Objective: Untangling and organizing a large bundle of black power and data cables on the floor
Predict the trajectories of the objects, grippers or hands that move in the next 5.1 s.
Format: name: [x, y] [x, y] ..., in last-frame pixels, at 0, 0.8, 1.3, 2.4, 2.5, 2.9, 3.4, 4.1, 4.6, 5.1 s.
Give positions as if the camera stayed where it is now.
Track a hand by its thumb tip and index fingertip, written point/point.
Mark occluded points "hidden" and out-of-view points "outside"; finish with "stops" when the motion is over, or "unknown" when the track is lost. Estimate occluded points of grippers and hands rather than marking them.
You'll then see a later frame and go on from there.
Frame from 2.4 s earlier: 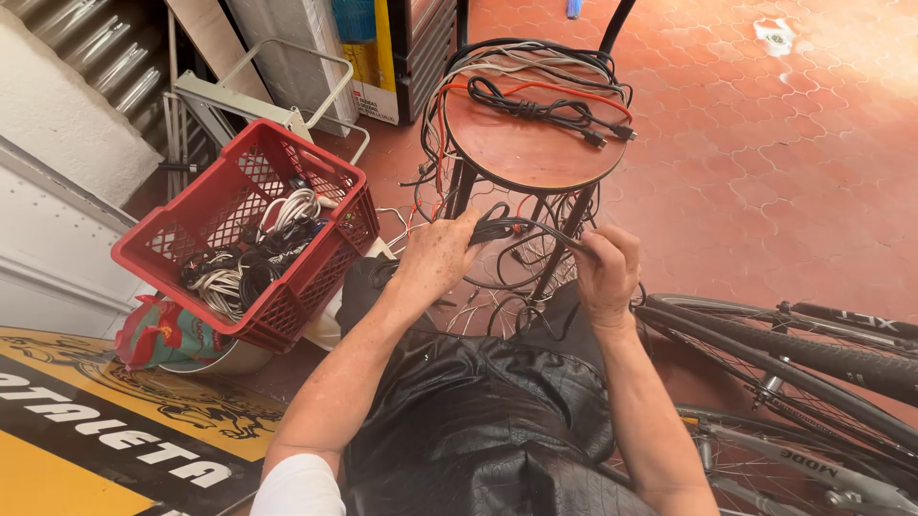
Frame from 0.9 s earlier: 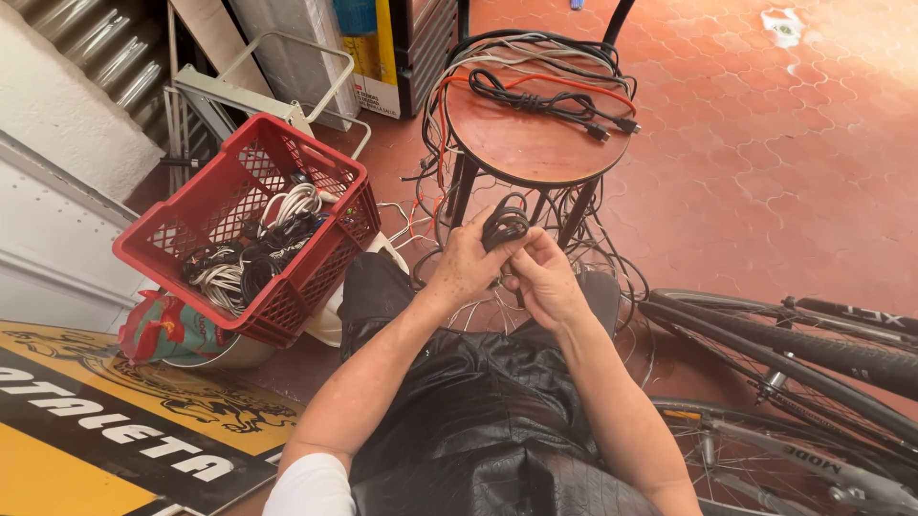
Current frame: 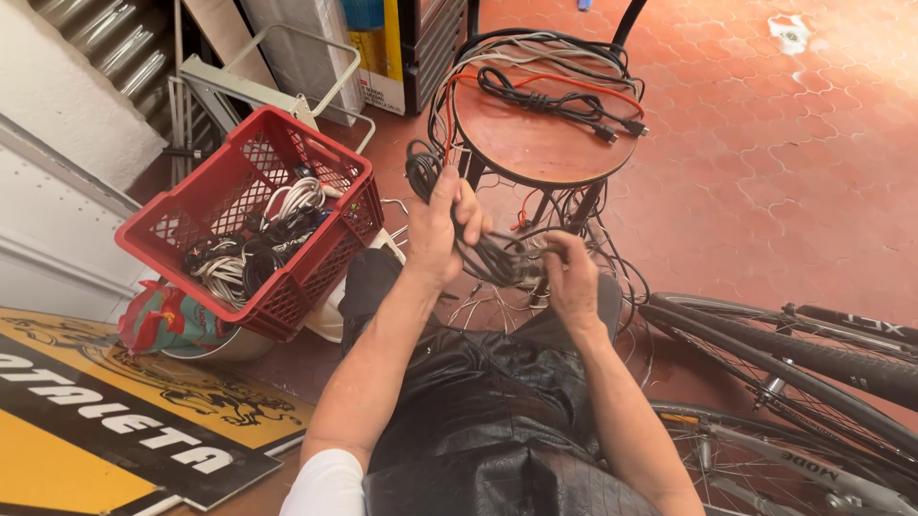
folded black cable with metal connectors: [468, 234] [459, 210] [466, 215] [471, 220] [474, 223] [476, 224] [473, 227] [497, 287] [509, 291] [496, 274]
left hand: [452, 170]/[458, 206] [445, 160]/[458, 199] [473, 169]/[474, 193] [471, 166]/[471, 191] [476, 170]/[477, 193] [480, 179]/[484, 220] [488, 188]/[480, 201] [471, 306]/[481, 280] [472, 296]/[475, 285] [456, 270]/[459, 269]
right hand: [545, 250]/[546, 237] [573, 263]/[558, 284] [478, 319]/[469, 306] [504, 276]/[528, 239] [484, 280]/[527, 232] [478, 275]/[492, 249] [482, 270]/[498, 264] [518, 306]/[528, 286] [522, 305]/[538, 288] [556, 303]/[576, 254]

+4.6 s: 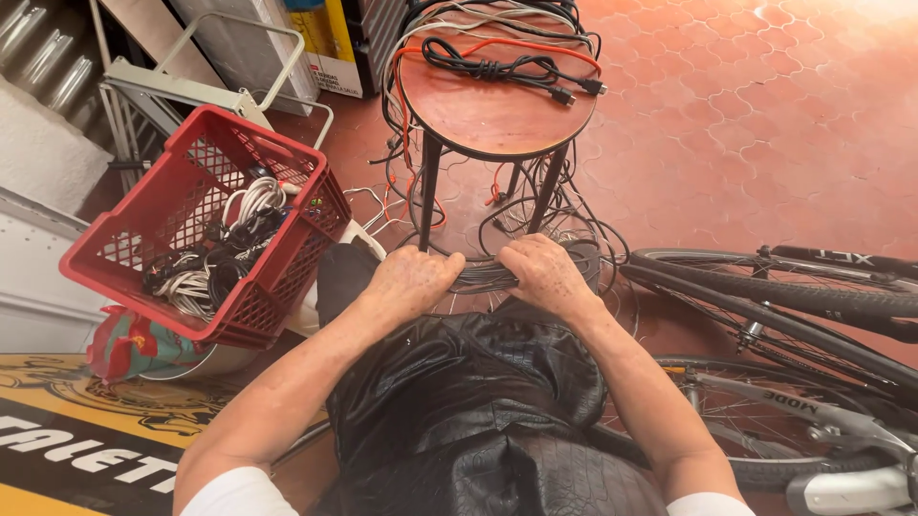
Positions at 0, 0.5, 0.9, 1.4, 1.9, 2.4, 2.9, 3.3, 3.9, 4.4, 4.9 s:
folded black cable with metal connectors: [482, 274] [466, 259] [478, 287] [485, 261] [455, 233] [491, 279] [507, 277] [504, 241] [454, 168] [477, 206] [477, 224]
left hand: [445, 283]/[447, 272] [425, 259]/[428, 258] [445, 277]/[447, 274] [447, 264]/[450, 264] [419, 249]/[417, 243] [460, 269]/[463, 270] [463, 278]/[469, 260] [496, 266]/[484, 232] [471, 185]/[458, 208] [466, 233]/[454, 227] [466, 269]/[458, 228]
right hand: [497, 286]/[510, 267] [530, 280]/[544, 229] [556, 274]/[549, 251] [561, 219]/[559, 209] [573, 293]/[568, 282] [545, 264]/[530, 260] [505, 244]/[501, 241] [487, 258]/[500, 285] [482, 241]/[483, 230] [478, 276]/[469, 286] [510, 273]/[487, 283]

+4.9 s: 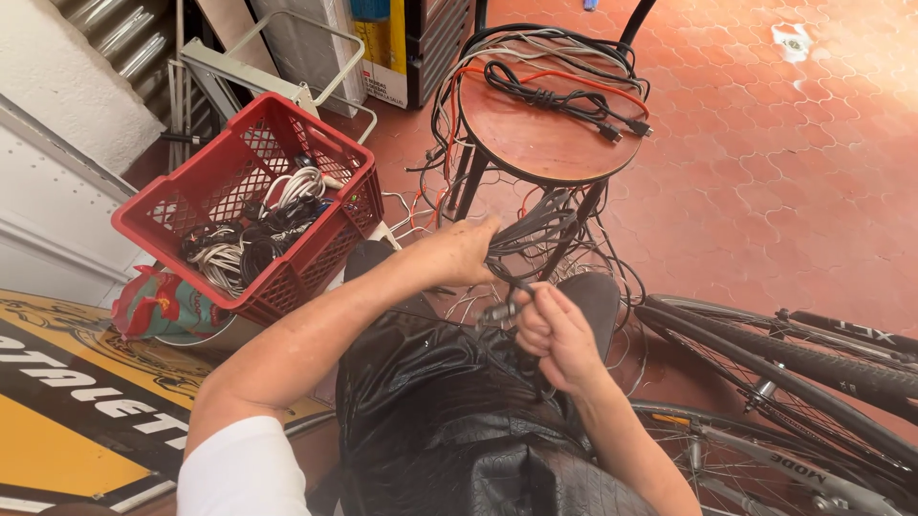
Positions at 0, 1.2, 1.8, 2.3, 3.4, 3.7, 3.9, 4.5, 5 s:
folded black cable with metal connectors: [516, 239] [524, 245] [521, 256] [504, 244] [512, 250] [521, 241] [503, 200] [502, 205] [517, 238]
left hand: [499, 281]/[495, 241] [485, 245]/[491, 235] [504, 284]/[484, 265] [472, 268]/[470, 251] [511, 277]/[500, 234] [531, 266]/[504, 255] [522, 222]/[498, 232] [514, 227]/[494, 239] [498, 253]/[498, 235]
right hand: [542, 290]/[518, 296] [615, 463]/[578, 441] [598, 209]/[597, 204] [587, 304]/[574, 275] [539, 243]/[539, 238] [511, 277]/[509, 266] [502, 301]/[504, 274] [486, 264]/[486, 251] [537, 270]/[523, 284]

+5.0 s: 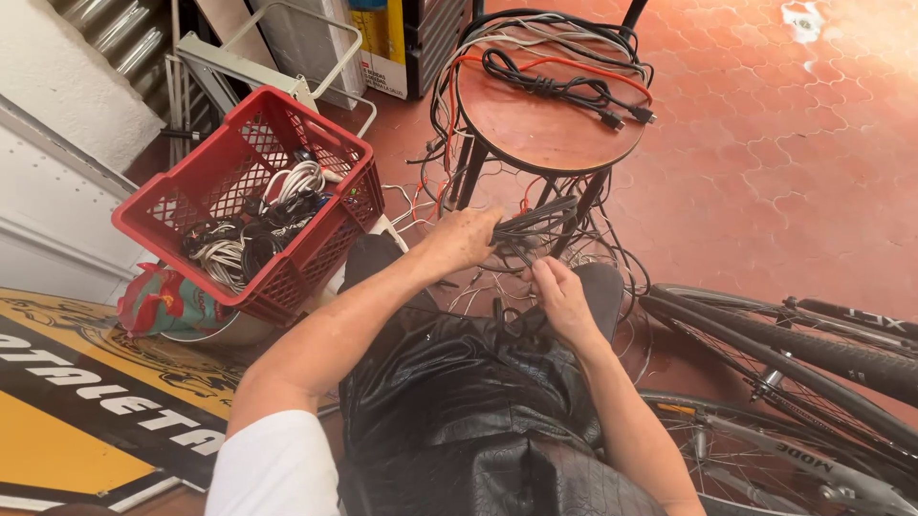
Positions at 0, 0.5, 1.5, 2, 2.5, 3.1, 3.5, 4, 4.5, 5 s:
folded black cable with metal connectors: [516, 229] [536, 243] [542, 304] [537, 306] [559, 311] [522, 232] [494, 194] [499, 210] [485, 197] [490, 196]
left hand: [497, 246]/[497, 227] [512, 231]/[511, 218] [521, 318]/[513, 291] [523, 320]/[535, 262] [543, 331]/[568, 272] [520, 253]/[495, 241] [497, 209]/[471, 209] [501, 228]/[476, 227] [487, 210]/[464, 215] [494, 211]/[473, 215]
right hand: [537, 262]/[522, 277] [532, 278]/[512, 284] [577, 221]/[593, 133] [544, 267]/[534, 232] [564, 250]/[567, 253] [511, 256]/[504, 260] [555, 245]/[553, 230] [473, 256]/[483, 240] [465, 324]/[482, 308] [477, 332]/[494, 325]

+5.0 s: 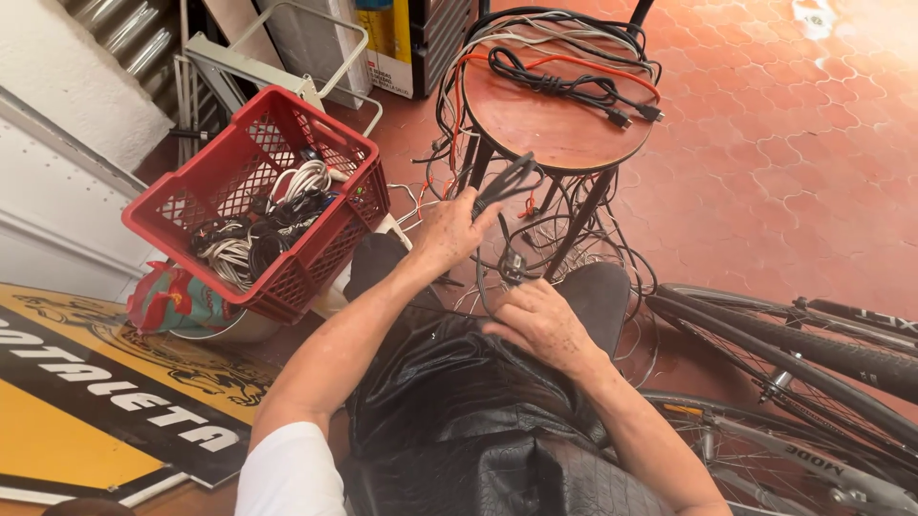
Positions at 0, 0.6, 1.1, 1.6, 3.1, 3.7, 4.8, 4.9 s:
folded black cable with metal connectors: [495, 192] [496, 201] [493, 176] [500, 188] [490, 178] [522, 237] [549, 307] [548, 297]
left hand: [498, 207]/[478, 211] [501, 215]/[486, 211] [499, 192]/[476, 192] [507, 209]/[491, 206] [493, 199]/[488, 222] [512, 254]/[499, 242] [531, 320]/[532, 285] [534, 306]/[531, 275]
right hand: [482, 328]/[499, 322] [581, 276]/[575, 284] [531, 329]/[526, 300] [562, 307]/[540, 284] [489, 342]/[494, 329] [610, 313]/[583, 319] [520, 278]/[530, 284] [511, 273]/[523, 290]

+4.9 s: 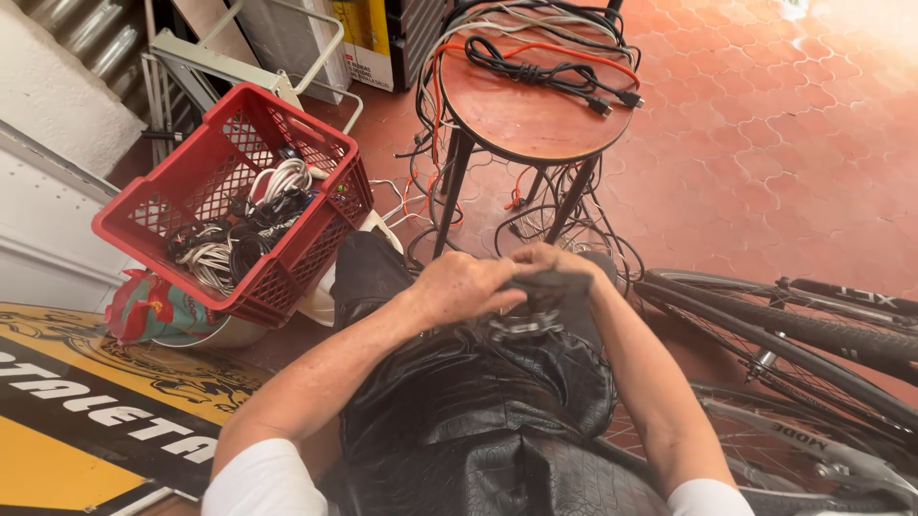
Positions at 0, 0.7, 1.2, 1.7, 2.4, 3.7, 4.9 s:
folded black cable with metal connectors: [536, 291] [497, 206] [497, 213] [504, 228] [495, 215] [497, 256] [521, 286]
left hand: [522, 301]/[517, 269] [490, 218]/[478, 225] [480, 211]/[476, 232] [500, 239]/[476, 240] [473, 240]/[471, 221] [490, 272]/[469, 256] [510, 296]/[490, 270]
right hand: [499, 268]/[511, 284] [479, 271]/[481, 232] [529, 264]/[508, 279] [533, 302]/[528, 290] [524, 296]/[525, 306] [534, 259]/[539, 257] [499, 241]/[510, 241]

